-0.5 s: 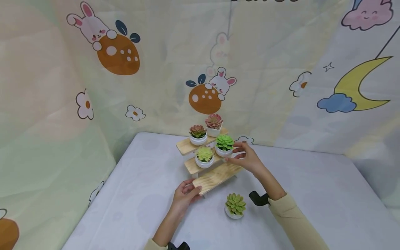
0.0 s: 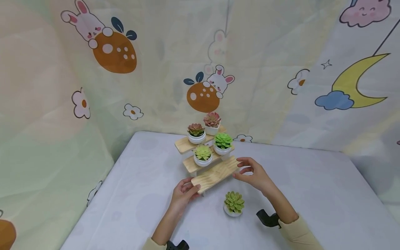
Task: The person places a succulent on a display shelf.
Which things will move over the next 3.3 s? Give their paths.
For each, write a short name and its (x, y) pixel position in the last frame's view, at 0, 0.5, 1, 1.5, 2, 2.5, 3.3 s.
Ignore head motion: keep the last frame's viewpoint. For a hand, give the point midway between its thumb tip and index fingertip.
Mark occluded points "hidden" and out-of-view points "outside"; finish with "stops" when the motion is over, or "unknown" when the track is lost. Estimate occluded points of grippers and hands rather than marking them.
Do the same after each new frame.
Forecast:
olive-green succulent in round white pot: (234, 204) (234, 204) (234, 203) (234, 203) (235, 202) (237, 191) (226, 173)
right hand: (237, 167) (240, 185) (236, 201) (234, 205) (235, 205) (237, 192) (226, 174)

